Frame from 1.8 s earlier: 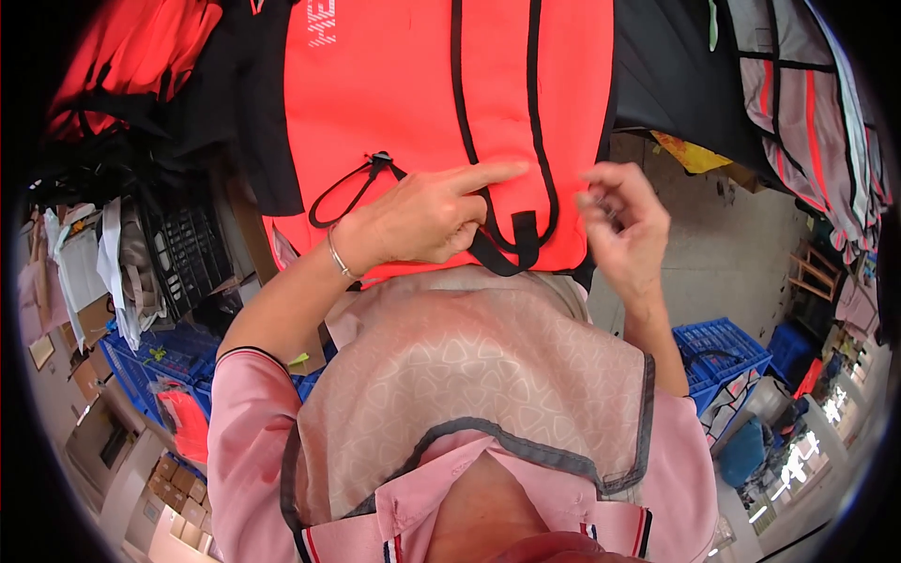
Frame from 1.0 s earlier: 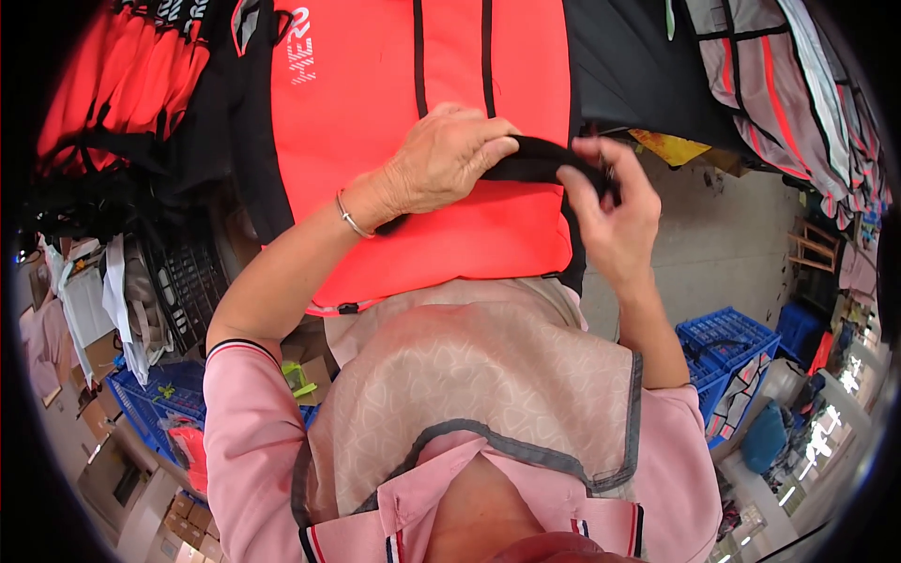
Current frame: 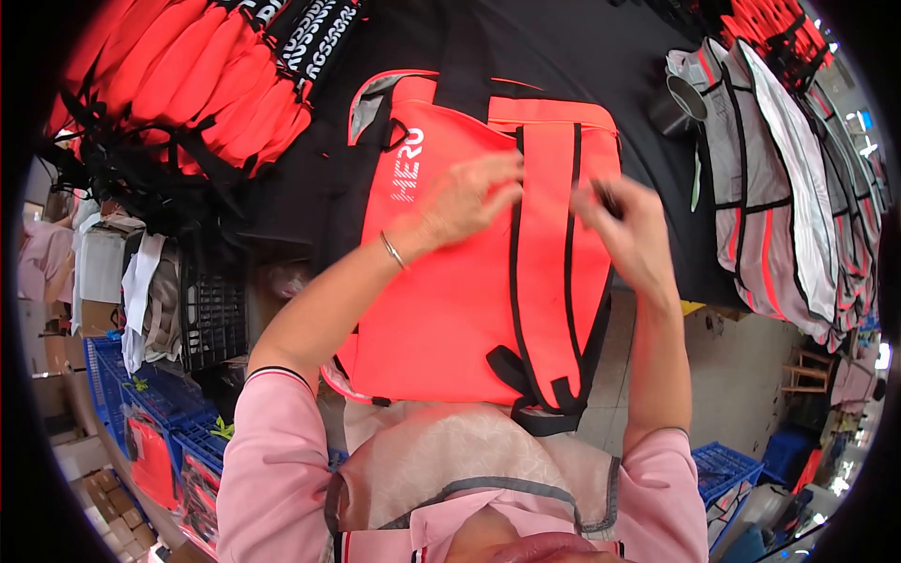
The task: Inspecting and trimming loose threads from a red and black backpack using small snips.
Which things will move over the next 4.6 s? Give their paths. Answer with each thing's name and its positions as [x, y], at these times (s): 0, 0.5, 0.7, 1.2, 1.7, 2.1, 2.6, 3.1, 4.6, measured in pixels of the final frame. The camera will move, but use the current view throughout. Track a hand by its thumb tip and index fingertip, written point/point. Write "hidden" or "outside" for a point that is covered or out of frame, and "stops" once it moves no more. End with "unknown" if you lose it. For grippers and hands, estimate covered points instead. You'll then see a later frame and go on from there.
red and black backpack: [479, 239] [461, 235] [465, 232] [463, 235] [481, 238] [485, 247] [481, 242] [482, 242] [465, 278]
small thread snips with orange cord: [605, 198] [526, 79] [487, 51] [519, 148] [585, 177] [570, 248] [551, 274] [555, 278] [486, 303]
left hand: [515, 199]/[519, 150] [445, 181]/[426, 174] [449, 174]/[427, 182] [374, 48]/[403, 58] [536, 249]/[530, 213] [509, 280]/[511, 255] [509, 288]/[515, 264] [508, 293]/[513, 268] [437, 387]/[411, 355]
right hand: [575, 210]/[578, 208] [502, 86]/[513, 98] [473, 53]/[490, 73] [491, 140]/[501, 141] [538, 180]/[551, 185] [565, 237]/[545, 231] [539, 276]/[553, 272] [539, 280]/[553, 276] [470, 314]/[488, 299]

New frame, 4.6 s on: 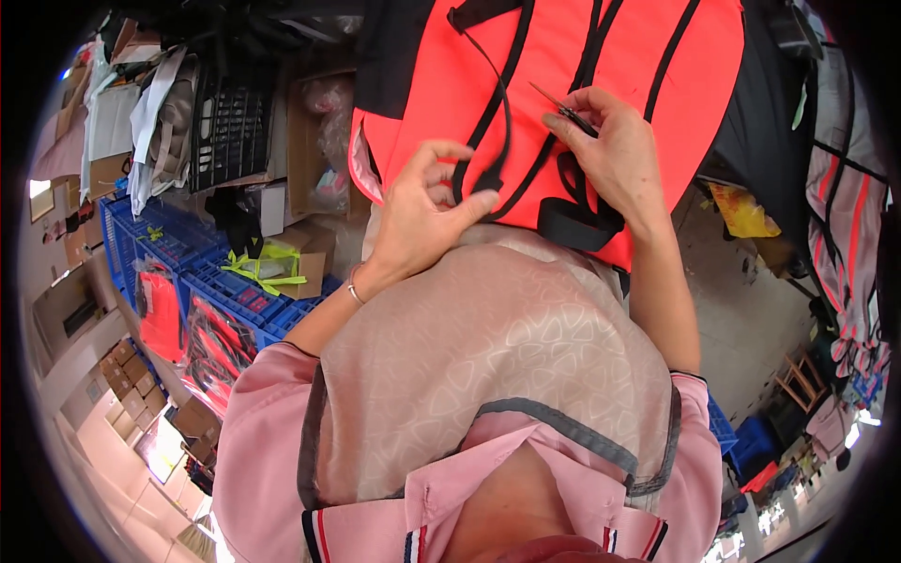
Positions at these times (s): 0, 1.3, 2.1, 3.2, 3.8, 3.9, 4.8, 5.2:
red and black backpack: [552, 77] [561, 54] [565, 56] [563, 62] stops
small thread snips with orange cord: [570, 114] [587, 85] [623, 135] [620, 143] [634, 142] [623, 144] [694, 123] [622, 132]
left hand: [490, 200]/[463, 157] [558, 171]/[554, 140] [571, 147]/[560, 133] [567, 155]/[534, 148] [569, 149]/[559, 136] [569, 152]/[558, 139] [567, 147]/[559, 134] [575, 137]/[567, 129]
right hand: [550, 119]/[571, 112] [564, 99]/[566, 84] [609, 141]/[635, 127] [606, 147]/[629, 134] [625, 142]/[636, 138] [616, 145]/[629, 140] [695, 116]/[667, 103] [608, 134]/[627, 132]

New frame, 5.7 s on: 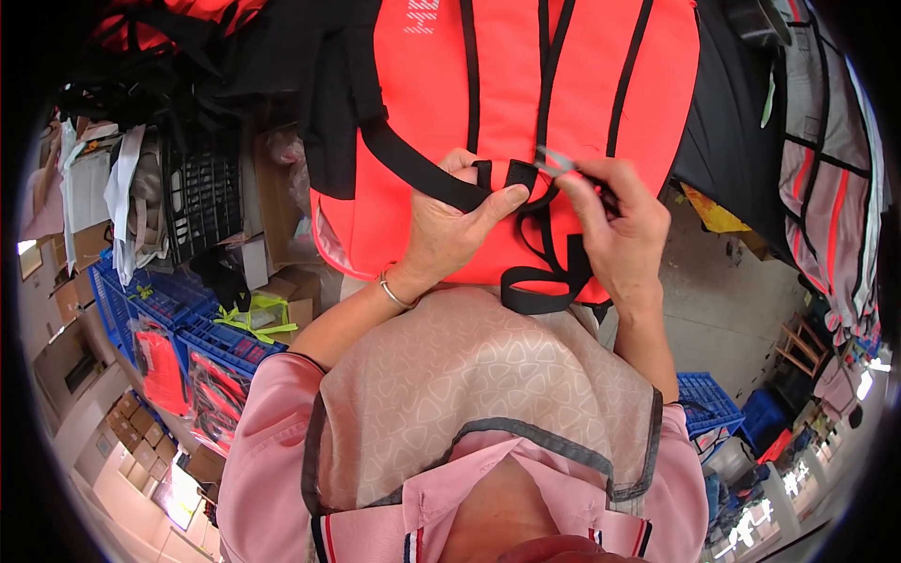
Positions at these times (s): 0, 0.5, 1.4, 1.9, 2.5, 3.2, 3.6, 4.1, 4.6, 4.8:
red and black backpack: [514, 108] [514, 109] [499, 125] [503, 93] [510, 81] [470, 124] [474, 111] [482, 96] [500, 95] [472, 92]
small thread snips with orange cord: [577, 173] [560, 174] [603, 119] [612, 82] [623, 15] outside outside stops
left hand: [522, 192]/[509, 184] [518, 195]/[509, 198] [410, 265]/[406, 239] [271, 107]/[270, 83] [519, 82]/[508, 12] [353, 106]/[337, 63] [344, 168]/[335, 145] [384, 148]/[347, 122] [354, 93]/[305, 58] [339, 69]/[330, 54]
right hand: [557, 181]/[574, 177] [546, 178]/[554, 165] [562, 121]/[590, 93] [590, 75]/[590, 89] [584, 6]/[589, 20] outside outside outside stops

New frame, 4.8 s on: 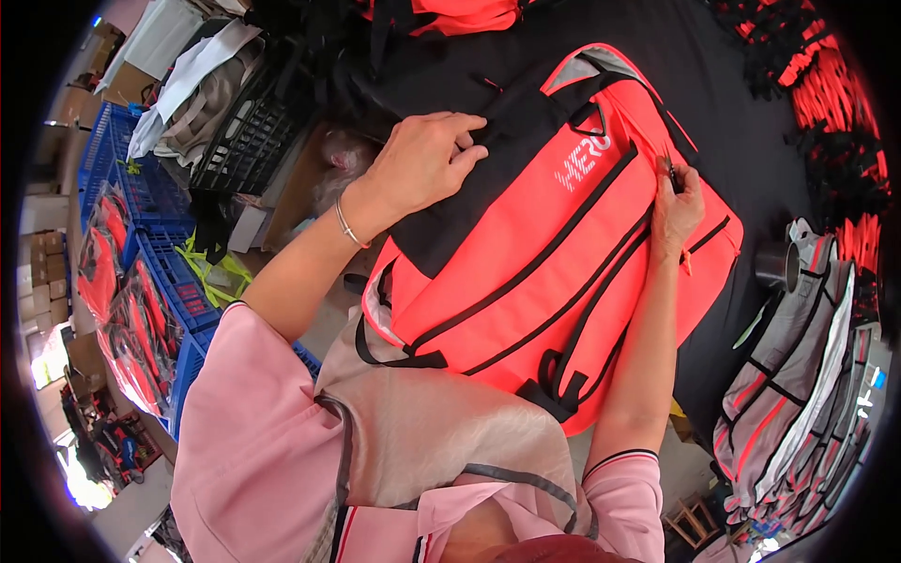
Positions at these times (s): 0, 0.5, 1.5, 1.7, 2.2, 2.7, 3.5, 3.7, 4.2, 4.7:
red and black backpack: [563, 246] [555, 249] [568, 241] [570, 239] [570, 241] [577, 244] [605, 249] [592, 247] [587, 242] [589, 238]
small thread snips with orange cord: [674, 176] [674, 172] [735, 291] stops
green and white toothbrush: [749, 322] [749, 322] [755, 319] [749, 322] [792, 281] [792, 282] [768, 251] [733, 256] [711, 232] [701, 220]
left hand: [481, 153]/[480, 132] [470, 138]/[480, 138] [436, 116]/[437, 111] [436, 118]/[435, 113] [432, 124]/[431, 120] [442, 122]/[442, 119] [690, 240]/[716, 190] [638, 281]/[668, 235] stops
right hand: [660, 160]/[669, 169] [663, 160]/[667, 169] [745, 320]/[749, 322] [737, 337]/[742, 335] [801, 287]/[802, 288] [801, 296]/[802, 294] [764, 281]/[768, 275] [744, 281]/[743, 274] [725, 243]/[730, 247] [721, 236]/[726, 238]

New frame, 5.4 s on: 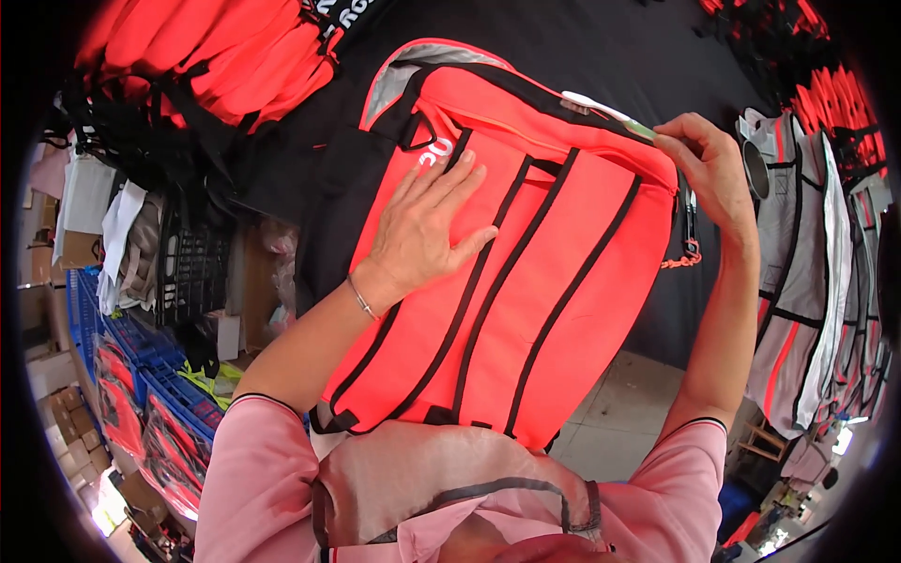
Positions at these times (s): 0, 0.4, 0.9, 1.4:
green and white toothbrush: [622, 120] [515, 127] [596, 162] [549, 137]
right hand: [655, 140]/[654, 135] [560, 137]/[574, 133] [626, 166]/[640, 162] [590, 145]/[603, 142]

